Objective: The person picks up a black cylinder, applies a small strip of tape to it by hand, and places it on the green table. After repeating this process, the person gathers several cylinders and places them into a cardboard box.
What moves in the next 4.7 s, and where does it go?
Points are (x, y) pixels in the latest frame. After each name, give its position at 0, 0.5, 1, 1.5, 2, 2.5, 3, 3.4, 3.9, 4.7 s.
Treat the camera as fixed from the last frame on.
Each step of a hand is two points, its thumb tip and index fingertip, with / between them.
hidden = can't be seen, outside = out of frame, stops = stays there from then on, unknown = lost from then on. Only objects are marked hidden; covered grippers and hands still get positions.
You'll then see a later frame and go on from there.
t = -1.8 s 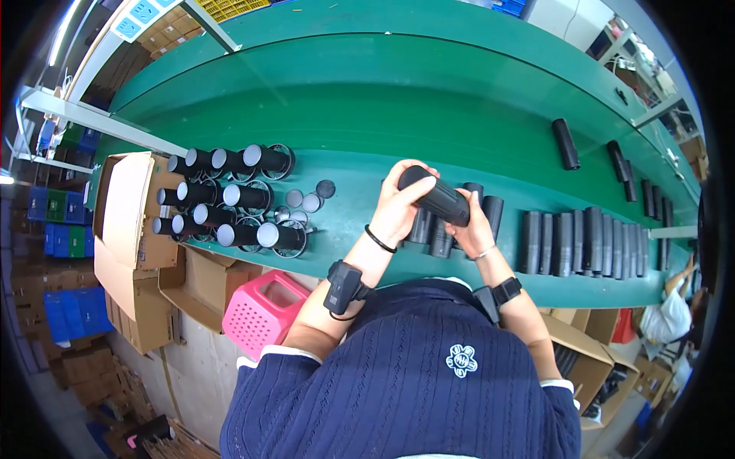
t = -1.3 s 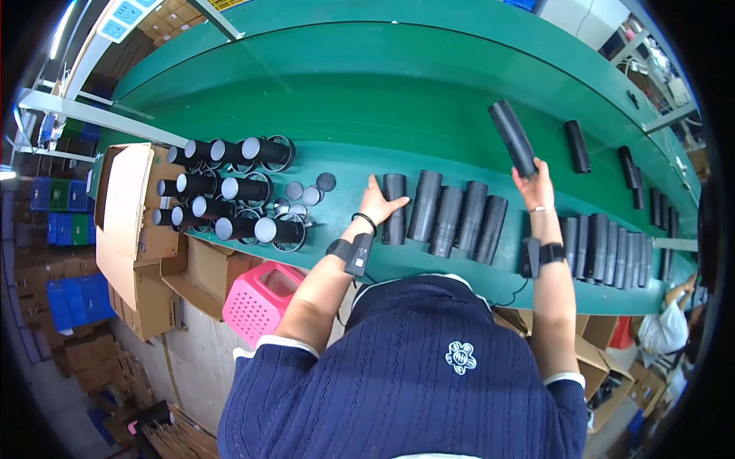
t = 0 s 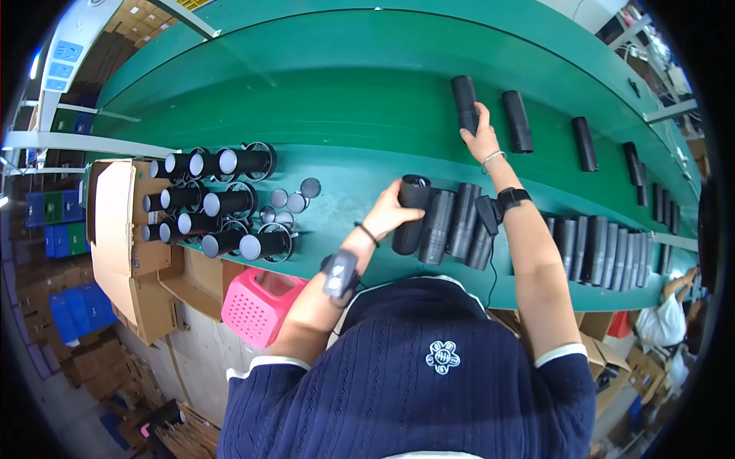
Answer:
black cylinder: (465, 106) (489, 125) stops
black cylinder: (410, 213) (396, 213) (401, 217) (389, 223) (367, 158) (344, 90) (351, 111) stops
black cylinder: (436, 226) (436, 226) (436, 226) (436, 226) (436, 226) (436, 226) (438, 230) (418, 247) (315, 127) (284, 117)
left hand: (421, 211)/(409, 177) (399, 202)/(393, 170) (429, 211)/(417, 172) (362, 160)/(383, 165) (394, 154)/(376, 139) (361, 100)/(330, 89) (433, 247)/(440, 207) (413, 255)/(421, 223) (341, 134)/(308, 118) (465, 211)/(453, 195)
right hand: (463, 130)/(478, 102) (434, 183)/(422, 160) (449, 190)/(429, 186) (459, 203)/(446, 197) (438, 218)/(436, 207) (475, 271)/(472, 266) (460, 240)/(459, 229) (419, 248)/(417, 225) (480, 224)/(473, 212) (462, 246)/(464, 231)

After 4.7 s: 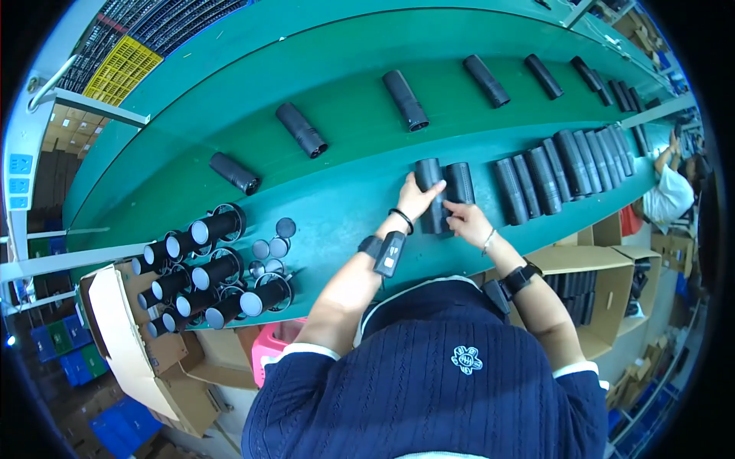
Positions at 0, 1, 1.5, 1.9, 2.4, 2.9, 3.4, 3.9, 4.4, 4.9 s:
black cylinder: (234, 172) (234, 172) (234, 172) (234, 172) (234, 172) (234, 172) (260, 148) (263, 125) (283, 129) (283, 129)
black cylinder: (432, 196) (265, 212) (194, 164) (215, 172) (240, 165) stops
black cylinder: (461, 188) (462, 196) (473, 187) (456, 184) (383, 189) (403, 206) (415, 144) (387, 101) (385, 110) (385, 110)
left hand: (436, 186)/(419, 177) (300, 196)/(274, 188) (217, 157)/(197, 176) (237, 163)/(213, 171) (398, 208)/(379, 170) (409, 219)/(391, 188) (298, 152)/(273, 144) (300, 146)/(278, 126) (357, 187)/(355, 180) (318, 262)/(264, 238)
right hand: (448, 219)/(444, 205) (461, 203)/(476, 171) (479, 213)/(476, 198) (467, 211)/(462, 189) (416, 194)/(403, 156) (403, 174)/(391, 181) (409, 168)/(420, 134) (393, 130)/(389, 103) unknown

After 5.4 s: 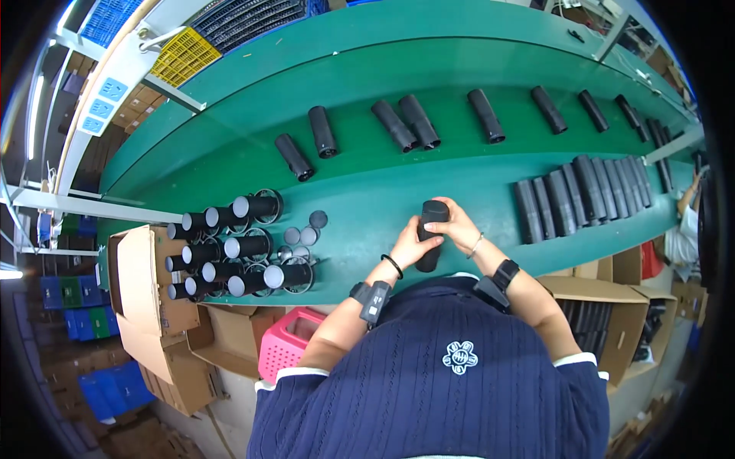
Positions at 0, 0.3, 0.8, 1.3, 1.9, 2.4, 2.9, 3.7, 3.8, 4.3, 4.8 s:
black cylinder: (431, 234) (426, 242) (424, 248) (425, 248) (425, 248) (419, 251) (411, 227) (407, 189) (406, 190) (395, 218) (391, 222)
left hand: (442, 238)/(428, 220) (434, 242)/(422, 223) (431, 254)/(420, 233) (432, 255)/(425, 231) (435, 258)/(424, 235) (429, 261)/(419, 238) (416, 237)/(395, 210) (402, 191)/(391, 180) (403, 190)/(393, 180) (406, 232)/(394, 203) (398, 225)/(383, 200)
right hand: (427, 227)/(431, 200) (424, 235)/(422, 212) (422, 253)/(412, 228) (426, 246)/(420, 222) (425, 254)/(420, 229) (419, 259)/(415, 232) (408, 231)/(410, 204) (393, 188)/(416, 181) (392, 189)/(416, 182) (394, 233)/(393, 204) (398, 225)/(403, 205)

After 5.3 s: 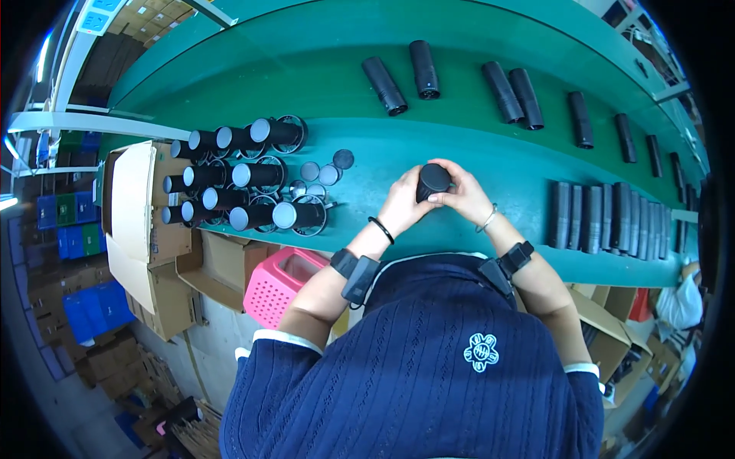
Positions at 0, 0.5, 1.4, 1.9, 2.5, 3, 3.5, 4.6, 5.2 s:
black cylinder: (433, 184) (428, 172) (380, 175) (394, 183) (391, 200) (429, 206) (437, 203) (433, 190) (415, 189)
small cream strip: hidden hidden hidden hidden hidden (482, 192) (482, 192) (482, 192) (460, 193)
left hand: (438, 199)/(426, 167) (432, 186)/(423, 160) (401, 186)/(377, 158) (404, 198)/(382, 165) (406, 196)/(397, 170) (438, 206)/(429, 177) (446, 211)/(435, 184) (436, 205)/(425, 179) (433, 201)/(426, 177)

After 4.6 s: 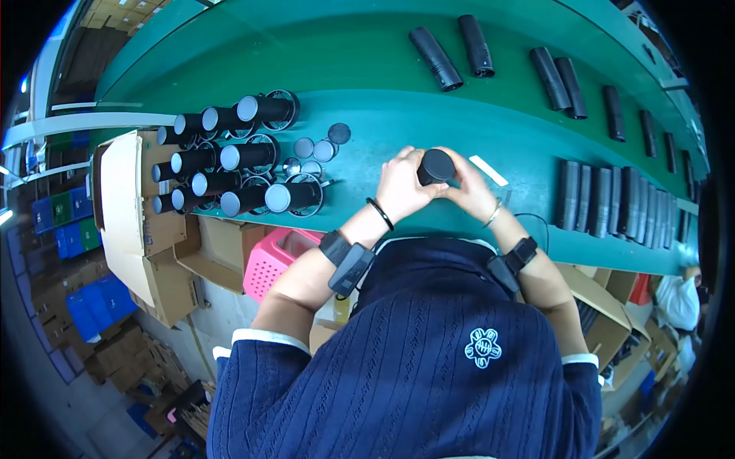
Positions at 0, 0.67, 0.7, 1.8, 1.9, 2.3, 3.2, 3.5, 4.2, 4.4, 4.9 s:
black cylinder: (435, 169) (415, 167) (415, 167) (410, 171) (410, 171) (409, 171) (437, 167) (441, 175) (436, 159) (415, 164) (432, 183)
small cream strip: (488, 170) (466, 171) (464, 171) (459, 172) (459, 172) (458, 173) (470, 166) (473, 162) (473, 166) (475, 157) (487, 165)
left hand: (438, 185)/(427, 157) (434, 180)/(427, 154) (434, 181)/(427, 155) (434, 181)/(427, 162) (434, 181)/(428, 163) (434, 181)/(428, 163) (445, 180)/(448, 152) (457, 176)/(451, 152) (440, 179)/(439, 149) (432, 175)/(434, 146) (448, 186)/(442, 162)
right hand: (442, 183)/(442, 153) (462, 175)/(459, 176) (460, 176)/(457, 177) (458, 177)/(454, 178) (458, 177)/(454, 179) (457, 179)/(455, 178) (449, 182)/(449, 164) (454, 169)/(452, 159) (457, 175)/(460, 156) (476, 165)/(479, 144) (441, 176)/(442, 156)

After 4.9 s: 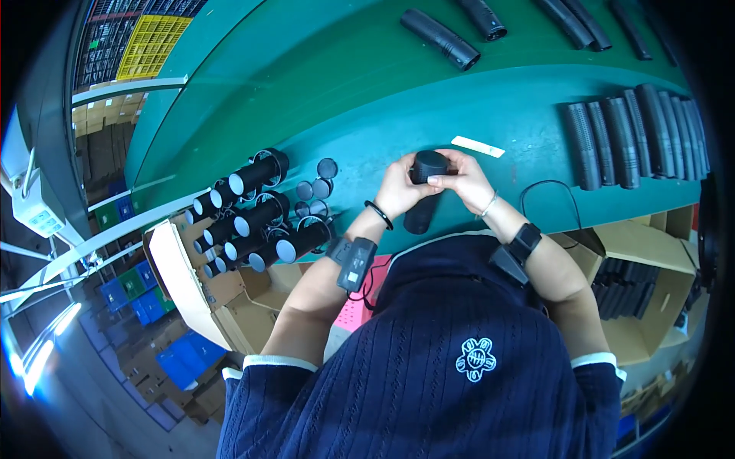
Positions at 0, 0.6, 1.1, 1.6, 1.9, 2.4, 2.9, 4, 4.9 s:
black cylinder: (425, 188) (393, 175) (401, 182) (426, 174) (425, 181) (423, 186) (422, 188) (402, 178) (413, 167)
small cream strip: (478, 147) (465, 145) (453, 147) (472, 152) (472, 152) (472, 152) (472, 152) (461, 145) (470, 151)
left hand: (441, 187)/(431, 161) (410, 184)/(403, 156) (416, 186)/(408, 150) (425, 178)/(412, 143) (430, 185)/(419, 154) (423, 176)/(419, 149) (434, 186)/(420, 163) (411, 193)/(394, 164) (422, 191)/(415, 147)
right hand: (430, 179)/(428, 156) (471, 148)/(472, 141) (455, 155)/(452, 147) (422, 186)/(424, 136) (427, 195)/(420, 150) (426, 189)/(423, 145) (420, 195)/(422, 156) (467, 150)/(470, 141) (475, 158)/(473, 146)

